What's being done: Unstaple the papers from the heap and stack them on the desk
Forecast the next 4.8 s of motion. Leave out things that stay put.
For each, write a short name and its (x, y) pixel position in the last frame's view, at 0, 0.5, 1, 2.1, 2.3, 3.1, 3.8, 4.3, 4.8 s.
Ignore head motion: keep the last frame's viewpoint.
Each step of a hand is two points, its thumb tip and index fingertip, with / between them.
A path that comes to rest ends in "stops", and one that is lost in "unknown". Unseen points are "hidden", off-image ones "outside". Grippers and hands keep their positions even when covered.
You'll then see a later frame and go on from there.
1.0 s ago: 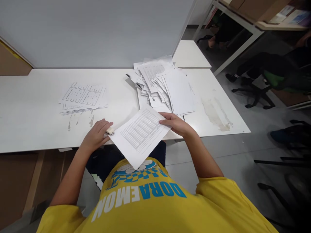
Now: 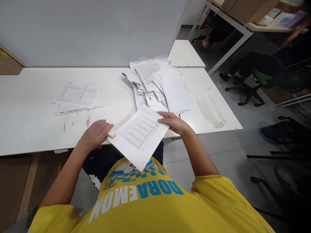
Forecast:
cream stapler: (110, 133) (84, 152) (100, 159) (103, 127) (103, 124) (104, 124) (97, 123) stops
paper printed with a dense table: (139, 136) (129, 98) hidden (76, 92) stops
bordered certificate paper: (176, 91) (176, 91) (176, 91) (179, 88) (189, 88) (183, 91) (198, 91) (140, 126) (138, 125)
left hand: (109, 133)/(114, 127) (92, 147)/(83, 144) (104, 155)/(99, 151) (107, 132)/(105, 123) (106, 131)/(104, 121) (107, 129)/(104, 119) (110, 133)/(111, 125) (130, 125)/(130, 125) (123, 128)/(125, 121)
right hand: (157, 120)/(151, 114) (150, 93)/(145, 87) unknown

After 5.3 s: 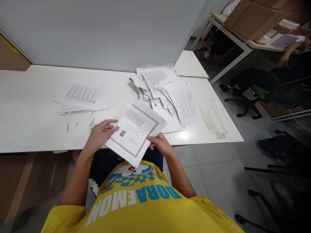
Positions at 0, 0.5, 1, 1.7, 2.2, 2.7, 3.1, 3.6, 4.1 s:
cream stapler: (104, 125) (104, 126) (105, 126) (110, 130) (113, 135) (110, 134) (110, 136) (105, 148) (95, 142)
bordered certificate paper: (137, 133) (136, 131) (141, 129) (138, 131) (138, 132) (138, 133) (139, 131) (87, 87) (84, 95)
left hand: (118, 127)/(117, 122) (106, 125)/(107, 120) (109, 133)/(106, 123) (112, 133)/(111, 126) (114, 137)/(115, 132) (112, 137)/(113, 130) (112, 138)/(110, 130) (106, 142)/(100, 138) (104, 140)/(95, 135)
right hand: (146, 137)/(147, 143) (146, 136)/(150, 141) (151, 133)/(154, 138) (151, 134)/(153, 136) (152, 132)/(152, 133) (152, 131)/(152, 133) (156, 130)/(158, 133) (96, 101)/(95, 105) (103, 102)/(107, 101)

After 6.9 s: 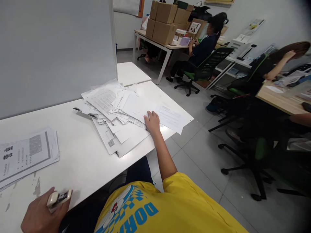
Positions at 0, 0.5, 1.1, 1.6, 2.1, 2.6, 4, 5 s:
cream stapler: hidden hidden hidden (67, 185) (75, 179) (74, 181) (60, 185) (60, 185)
paper printed with four boxed forms: hidden hidden hidden hidden hidden (155, 119) (137, 137) (119, 125)
right hand: (145, 116)/(148, 112) (143, 117)/(145, 114) (143, 119)/(144, 115) (144, 121)/(144, 116) (144, 121)/(144, 117) (149, 125)/(147, 126) (150, 148)/(147, 139) (140, 107)/(140, 92)

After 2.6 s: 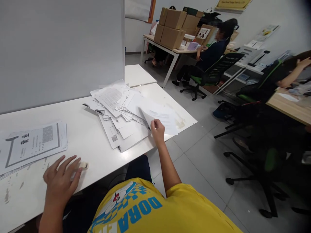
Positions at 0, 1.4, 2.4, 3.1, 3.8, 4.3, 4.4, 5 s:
cream stapler: (79, 168) (68, 169) (68, 169) (75, 170) (81, 171) (79, 170) (81, 171) (86, 173)
paper printed with four boxed forms: (158, 118) (138, 132) (124, 117) (108, 140) (117, 158) (116, 160) (117, 161) (119, 160)
paper printed with four boxed forms: hidden (109, 125) hidden hidden (115, 130) stops
left hand: (81, 168)/(82, 159) (96, 128)/(83, 123) (108, 121)/(110, 115) (85, 133)/(90, 138) (86, 175)/(84, 168) (82, 170)/(80, 165) (82, 171)/(83, 165) (85, 174)/(89, 167)
right hand: (152, 123)/(149, 124) (151, 144)/(148, 135) (144, 103)/(144, 89) (114, 146)/(113, 140) (122, 166)/(128, 166) (122, 163)/(124, 162) (122, 162)/(125, 162) (126, 158)/(130, 157)

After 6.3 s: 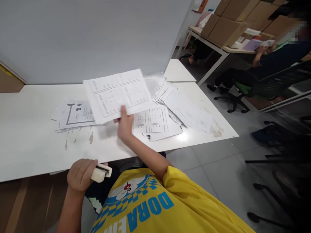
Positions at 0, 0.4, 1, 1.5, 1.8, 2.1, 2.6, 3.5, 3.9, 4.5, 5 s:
cream stapler: (101, 173) (99, 174) (114, 151) (112, 140) (112, 139) (116, 140) (109, 139) stops
paper printed with four boxed forms: (118, 95) (103, 102) (79, 112) stops
mostly blank white paper: hidden (198, 115) (198, 115) (198, 115) (200, 112) (199, 115) (209, 113) (161, 126) (164, 129) (164, 130) (154, 134)
left hand: (101, 162)/(98, 161) (97, 162)/(96, 164) (110, 149)/(111, 145) (113, 143)/(112, 135) (112, 142)/(112, 135) (116, 141)/(119, 133) (153, 131)/(158, 125) (154, 135)/(157, 135) (158, 142)/(160, 139) (140, 142)/(137, 134) (133, 137)/(128, 128)

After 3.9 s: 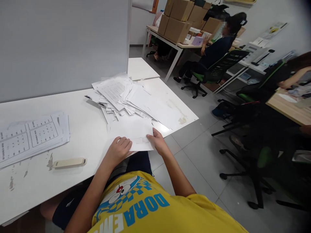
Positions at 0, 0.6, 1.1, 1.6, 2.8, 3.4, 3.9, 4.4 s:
cream stapler: (69, 163) (69, 163) (69, 163) (74, 166) (78, 163) (79, 164) (78, 165) (40, 192)
mostly blank white paper: (131, 135) (129, 137) (120, 143) (111, 160) (108, 165) (107, 165) (106, 164) (78, 134)
left hand: (131, 148)/(132, 144) (109, 155)/(104, 148) (101, 152)/(94, 143) (74, 172)/(71, 166) (74, 167)/(78, 156) (76, 167)/(79, 159) (76, 167)/(78, 159) (55, 178)/(23, 190)
right hand: (147, 133)/(145, 130) (144, 137)/(147, 135) (142, 139)/(141, 135) (132, 154)/(130, 148) (130, 154)/(127, 149) (129, 154)/(127, 149) (127, 154)/(127, 149) (105, 134)/(106, 128)

